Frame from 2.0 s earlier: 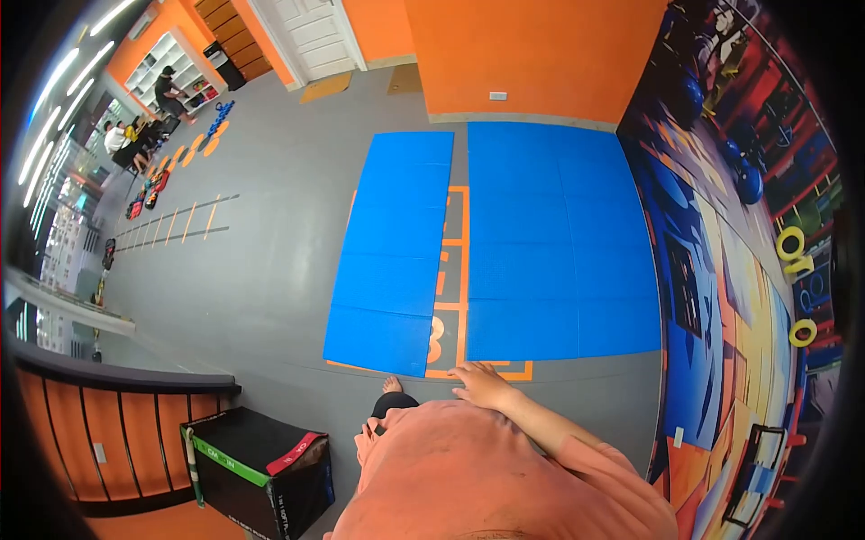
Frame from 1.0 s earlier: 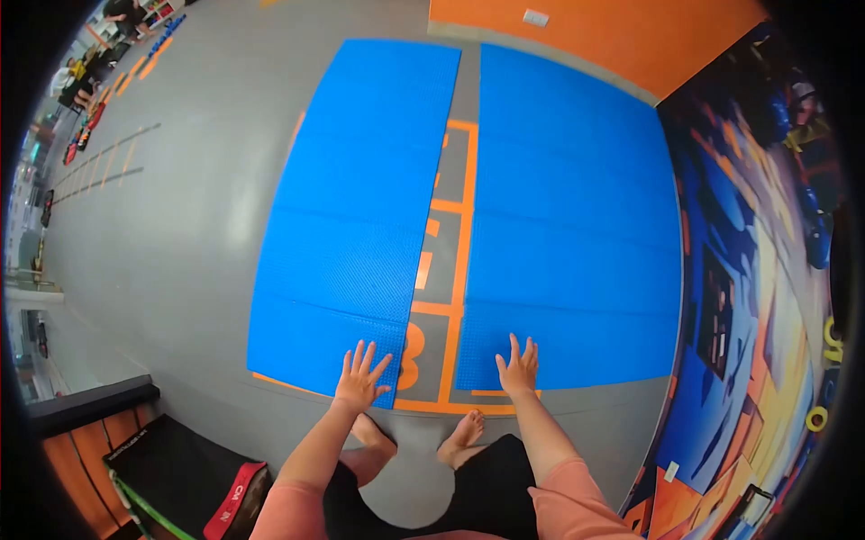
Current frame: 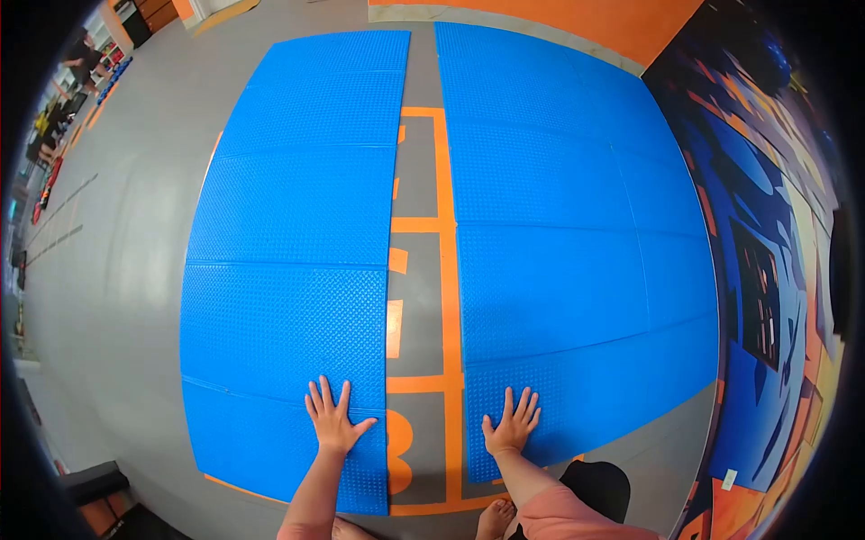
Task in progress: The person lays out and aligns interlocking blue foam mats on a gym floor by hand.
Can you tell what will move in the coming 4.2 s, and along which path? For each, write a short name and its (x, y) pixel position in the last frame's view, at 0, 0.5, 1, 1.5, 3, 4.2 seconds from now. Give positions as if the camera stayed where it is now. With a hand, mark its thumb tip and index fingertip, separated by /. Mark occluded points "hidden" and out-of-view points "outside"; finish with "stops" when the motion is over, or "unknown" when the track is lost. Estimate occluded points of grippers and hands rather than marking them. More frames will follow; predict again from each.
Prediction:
blue foam mat: (295, 216) (323, 198) (348, 183) (348, 186) (316, 205) (316, 205)

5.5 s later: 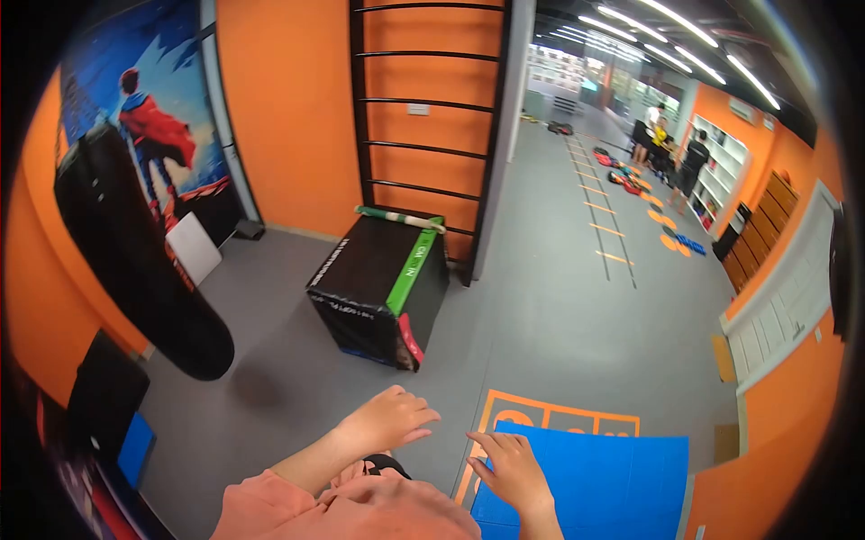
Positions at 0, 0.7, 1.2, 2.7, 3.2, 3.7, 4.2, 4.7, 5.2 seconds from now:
left hand: (427, 437)/(434, 421) (187, 413)/(186, 397) (182, 399)/(185, 385) (159, 387)/(156, 382) (124, 384)/(122, 380) (108, 361)/(106, 360) (114, 363)/(113, 366) (104, 365)/(103, 365) (90, 418)/(88, 417)
right hand: (471, 461)/(474, 435) (241, 400)/(239, 374) (226, 371)/(226, 348) (171, 336)/(165, 331) (133, 314)/(133, 309) (113, 322)/(108, 324) (102, 319)/(97, 322) (100, 314)/(98, 313) (79, 371)/(78, 372)

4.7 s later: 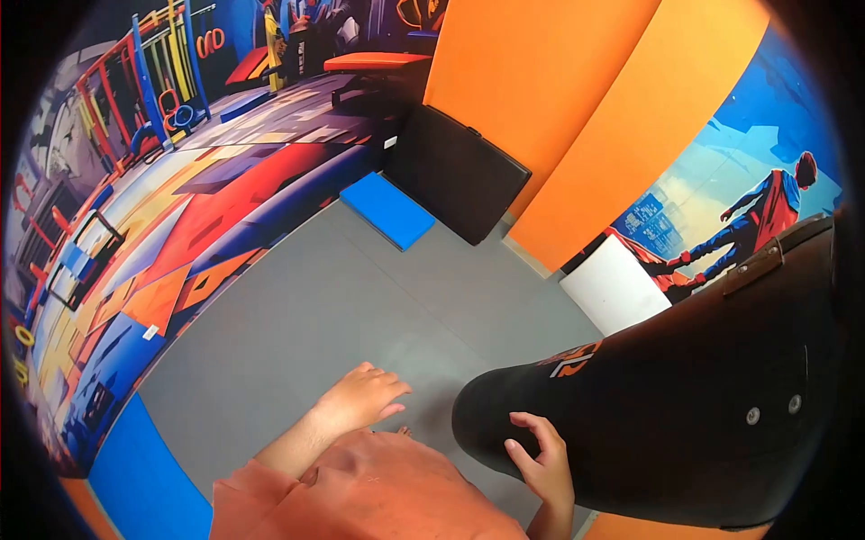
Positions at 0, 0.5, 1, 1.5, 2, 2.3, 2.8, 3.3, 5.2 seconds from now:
left hand: (400, 409)/(404, 393) (282, 343)/(288, 328) (301, 310)/(310, 294) (393, 252)/(402, 239) (435, 228)/(443, 220) (459, 191)/(466, 186) (479, 153)/(482, 155) (559, 176)/(561, 179) unknown
right hand: (507, 443)/(515, 418) (355, 363)/(360, 333) (363, 316)/(370, 292) (499, 271)/(505, 260) (527, 298)/(535, 294) (521, 248)/(528, 250) (530, 190)/(534, 192) (593, 224)/(597, 227) unknown

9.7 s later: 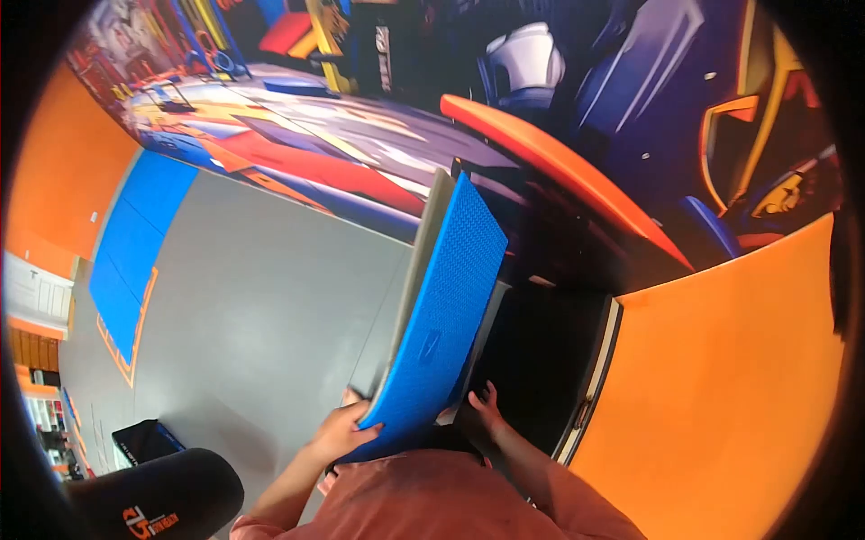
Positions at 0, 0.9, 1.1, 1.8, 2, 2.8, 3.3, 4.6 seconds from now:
blue foam mat with gray backing: (435, 310) (137, 525) (141, 441) (118, 505) (137, 524) (153, 494) (155, 409) (155, 287)
right hand: (470, 391)/(488, 382) (242, 380)/(258, 330) (191, 375)/(210, 304) (256, 347)/(265, 343) (227, 331)/(242, 342) unknown

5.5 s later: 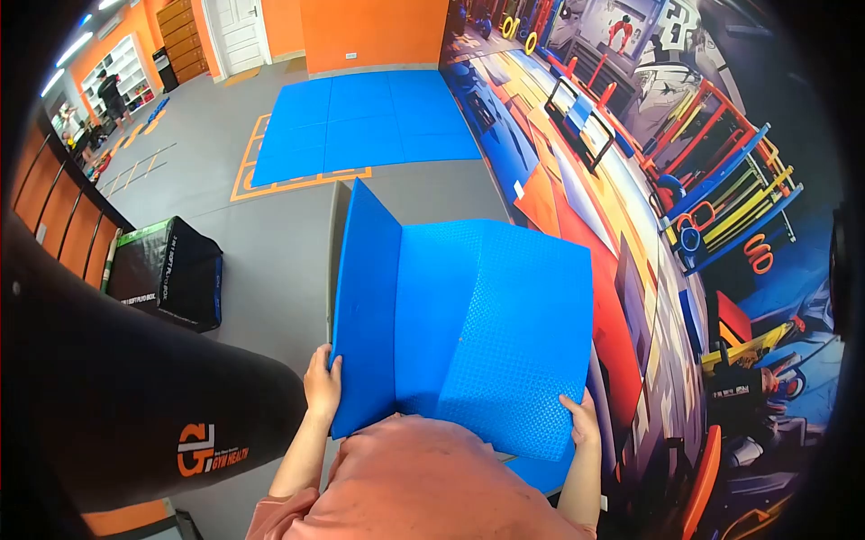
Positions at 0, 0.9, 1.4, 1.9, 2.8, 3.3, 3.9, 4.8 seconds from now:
blue foam mat with gray backing: (439, 324) (438, 188) (419, 154) (377, 121) (365, 90) (376, 89) (377, 93) (389, 104)
left hand: (337, 356)/(329, 347) (336, 255)/(325, 252) (336, 205)/(328, 208) (302, 163)/(297, 164) (261, 112)/(256, 114) (278, 112)/(273, 113) (289, 122)/(288, 115) (300, 133)/(299, 126)
right hand: (560, 397)/(567, 378) (559, 223)/(555, 207) (534, 179)/(529, 167) (477, 132)/(475, 125) (455, 99)/(455, 95) (451, 102)/(449, 98) (455, 106)/(450, 98) (469, 123)/(467, 117)

